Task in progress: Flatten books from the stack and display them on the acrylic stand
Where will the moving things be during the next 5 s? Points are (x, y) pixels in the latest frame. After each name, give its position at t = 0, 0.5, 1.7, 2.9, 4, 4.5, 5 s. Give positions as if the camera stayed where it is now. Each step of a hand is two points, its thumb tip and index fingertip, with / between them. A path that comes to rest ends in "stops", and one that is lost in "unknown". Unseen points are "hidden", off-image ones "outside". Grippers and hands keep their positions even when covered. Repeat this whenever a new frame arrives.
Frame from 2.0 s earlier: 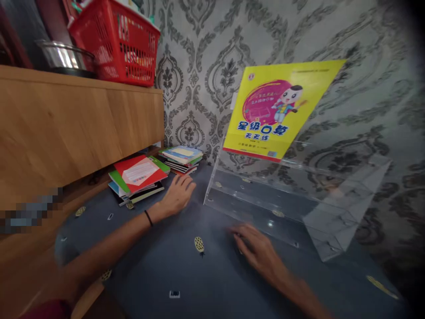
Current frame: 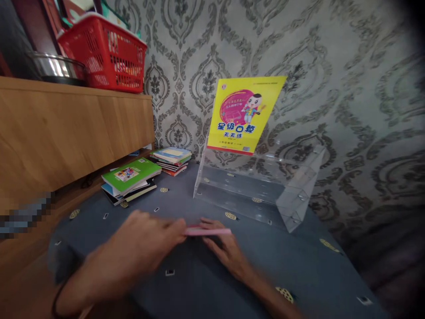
red children's picture book: (199, 231) (193, 252) (202, 257) (206, 258) (206, 258) (205, 258) (187, 261)
left hand: (175, 235)/(176, 241) (193, 203)/(187, 209) (179, 226)/(183, 223) (183, 222)/(191, 219) (185, 222)/(196, 217) (176, 215)/(179, 209) (187, 218)/(195, 213)
right hand: (203, 239)/(197, 229) (216, 260)/(213, 270) (179, 236)/(179, 223) (203, 234)/(200, 220) (211, 234)/(208, 223) (211, 234)/(208, 222) (214, 238)/(214, 237)

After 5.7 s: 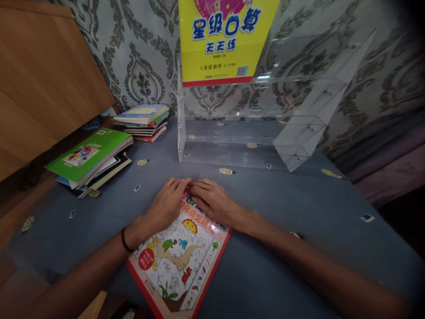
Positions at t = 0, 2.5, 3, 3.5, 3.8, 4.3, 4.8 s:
red children's picture book: (182, 245) (189, 216) (188, 216) (180, 223) stops
left hand: (178, 193)/(192, 182) (188, 183)/(201, 185) (200, 187)/(204, 188) (197, 191)/(204, 190) (194, 193)/(214, 189) (200, 195)/(219, 195) (203, 203)/(227, 205)

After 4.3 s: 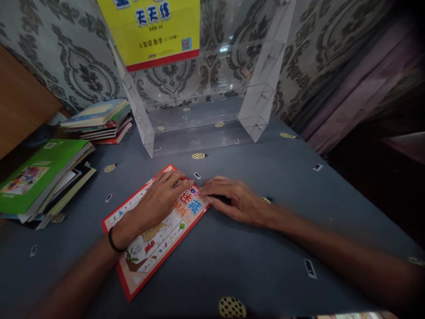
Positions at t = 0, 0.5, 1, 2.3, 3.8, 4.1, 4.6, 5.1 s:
red children's picture book: (159, 223) (160, 224) (159, 224) (156, 219) (152, 216) (153, 215) (149, 217) (149, 217)
left hand: (175, 188)/(193, 183) (179, 195)/(202, 191) (180, 199)/(204, 195) (174, 185)/(192, 180) (172, 186)/(184, 185) (172, 187)/(185, 186) (169, 193)/(183, 197) (169, 197)/(182, 202)
right hand: (206, 198)/(196, 199) (210, 186)/(199, 179) (210, 192)/(198, 186) (197, 222)/(179, 211) (189, 207)/(172, 200) (189, 208)/(170, 203) (188, 212)/(170, 210) (191, 207)/(176, 209)

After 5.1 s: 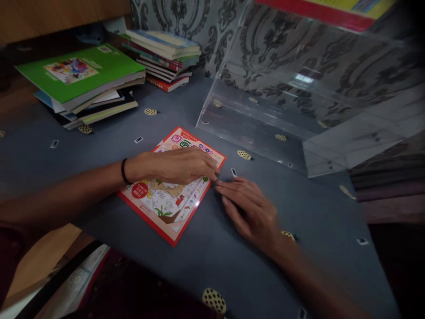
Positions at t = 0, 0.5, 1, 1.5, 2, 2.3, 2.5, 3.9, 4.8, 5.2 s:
left hand: (203, 174)/(214, 186) (199, 182)/(210, 194) (193, 183)/(206, 199) (191, 189)/(202, 207) (188, 192)/(196, 209) (187, 190)/(196, 209) (179, 197)/(199, 209) (169, 224)/(192, 225) (168, 237)/(186, 240) (162, 242)/(177, 234)
right hand: (224, 197)/(210, 190) (221, 194)/(208, 183) (219, 195)/(205, 184) (220, 195)/(205, 186) (219, 198)/(204, 190) (218, 201)/(203, 192) (216, 211)/(199, 202) (212, 218)/(192, 209) (201, 236)/(187, 233) (200, 240)/(184, 236)

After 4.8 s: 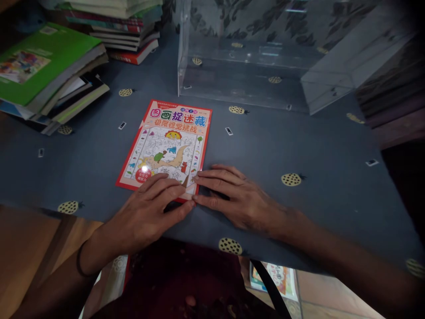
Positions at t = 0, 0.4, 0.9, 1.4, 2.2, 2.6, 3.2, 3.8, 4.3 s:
red children's picture book: (169, 149) (168, 150) (166, 150) (166, 152) (165, 154) (167, 154) (186, 157) (205, 161) (197, 160)
left hand: (176, 207)/(193, 206) (171, 213)/(183, 203) (163, 210)/(170, 202) (150, 206)/(155, 196) (121, 189)/(124, 184) (122, 168)/(120, 157) unknown
right hand: (207, 199)/(193, 200) (207, 203)/(191, 203) (209, 202)/(191, 204) (209, 201)/(189, 202) (209, 201)/(190, 203) (209, 204)/(189, 205) (293, 137)/(243, 126) (258, 132)/(247, 124) (223, 142)/(206, 139)

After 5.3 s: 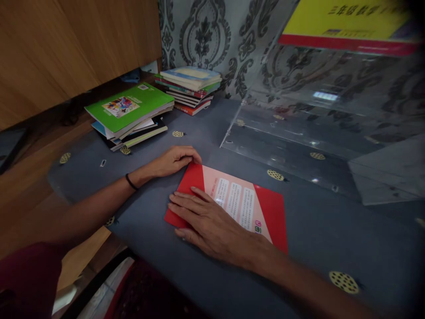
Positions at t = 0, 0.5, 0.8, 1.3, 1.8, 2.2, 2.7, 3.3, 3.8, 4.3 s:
red children's picture book: (228, 210) (227, 217) (228, 217) (227, 216) (227, 212) (225, 211) (225, 212) (240, 213) (238, 218) (242, 216)
left hand: (191, 158)/(199, 164) (191, 156)/(200, 158) (190, 156)/(199, 155) (193, 161)/(201, 161) (197, 168)/(203, 168) (198, 167)/(203, 168) (196, 168)/(203, 168) (282, 288)/(299, 294) (288, 318)/(298, 293) (305, 317)/(297, 273)
right hand: (172, 231)/(166, 205) (184, 193)/(181, 174) (184, 188)/(182, 171) (198, 192)/(195, 175) (220, 205)/(216, 182) (256, 212)/(249, 188) (281, 215)/(271, 192) (297, 213)/(277, 192) (292, 213)/(275, 194) (301, 213)/(279, 194)

